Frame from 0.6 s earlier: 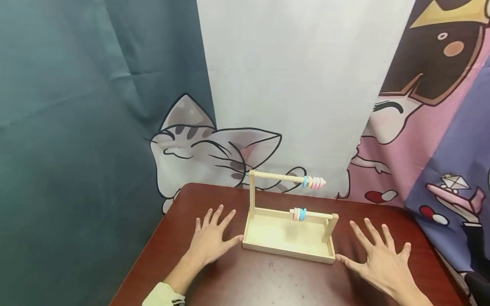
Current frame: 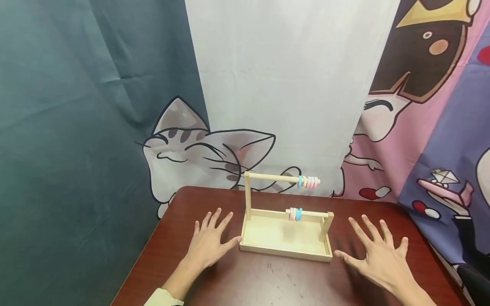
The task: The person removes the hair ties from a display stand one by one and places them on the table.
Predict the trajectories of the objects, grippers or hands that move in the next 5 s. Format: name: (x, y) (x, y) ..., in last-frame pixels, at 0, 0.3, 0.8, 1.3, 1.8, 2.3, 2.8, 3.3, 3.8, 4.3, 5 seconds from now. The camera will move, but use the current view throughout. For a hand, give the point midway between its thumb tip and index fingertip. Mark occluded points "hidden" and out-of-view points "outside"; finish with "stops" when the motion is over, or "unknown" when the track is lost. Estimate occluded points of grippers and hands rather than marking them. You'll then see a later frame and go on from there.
right hand: (344, 236) (344, 236) (344, 237) (340, 232) (335, 226) (330, 220) (326, 217) stops

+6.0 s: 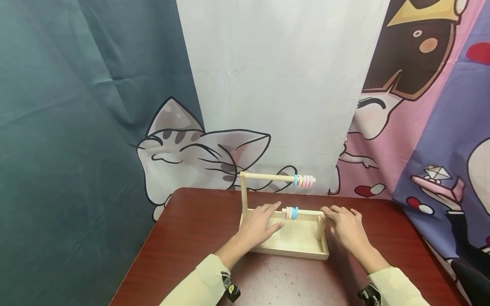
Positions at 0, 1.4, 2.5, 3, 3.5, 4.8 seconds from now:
pink hair tie: (287, 213) (281, 211) (262, 226) (260, 247) (259, 263) (253, 271)
left hand: (282, 214) (282, 211) (263, 229) (261, 251) (260, 270) (251, 277)

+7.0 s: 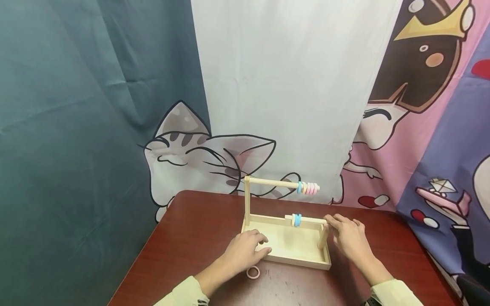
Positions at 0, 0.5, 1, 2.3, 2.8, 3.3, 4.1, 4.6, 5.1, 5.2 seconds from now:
cream hair tie: (293, 220) (293, 220) (293, 220) (293, 220) (291, 220) (285, 218) (278, 219) (278, 219) (274, 223) (274, 223)
left hand: (268, 248) (274, 228) (282, 224) (295, 220) (292, 220) (287, 218) (280, 220) stops

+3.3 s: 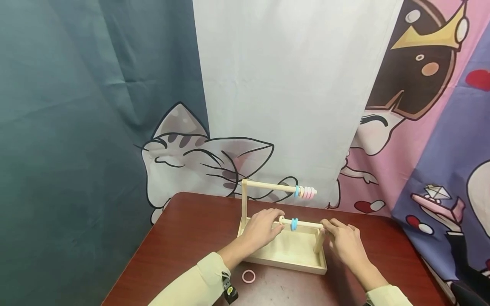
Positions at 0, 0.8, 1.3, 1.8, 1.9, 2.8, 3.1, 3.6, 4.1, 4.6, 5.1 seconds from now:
cream hair tie: (282, 221) (276, 222) (275, 223) (271, 226) (271, 226) (271, 237) (271, 243) (272, 252) (275, 259) (276, 269) (275, 280)
left hand: (284, 222) (277, 224) (279, 225) (277, 226) (276, 227) (274, 237) (275, 243) (275, 256) (275, 265) (275, 276) (272, 286)

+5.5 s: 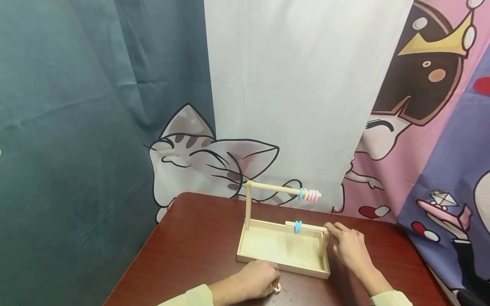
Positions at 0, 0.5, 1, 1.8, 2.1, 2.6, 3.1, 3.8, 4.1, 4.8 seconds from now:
blue hair tie: (296, 228) (296, 228) (296, 228) (296, 228) (296, 228) (296, 228) (296, 228) (296, 228) (296, 226) (286, 223)
left hand: (272, 291) (272, 288) (272, 287) (287, 252) (285, 245) (286, 235) (288, 229) (298, 228) (297, 228) (287, 227)

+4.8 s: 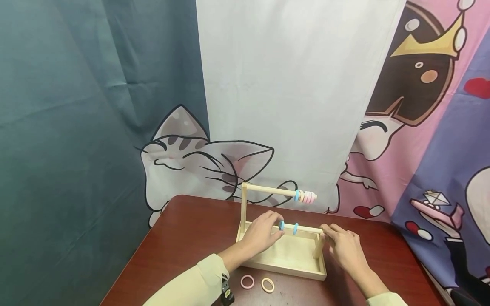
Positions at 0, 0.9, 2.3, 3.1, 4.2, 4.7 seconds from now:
blue hair tie: (282, 225) (273, 239) (276, 251) (282, 264) (288, 280) (289, 289)
left hand: (283, 229) (275, 241) (280, 254) (285, 267) (287, 289) (285, 294)

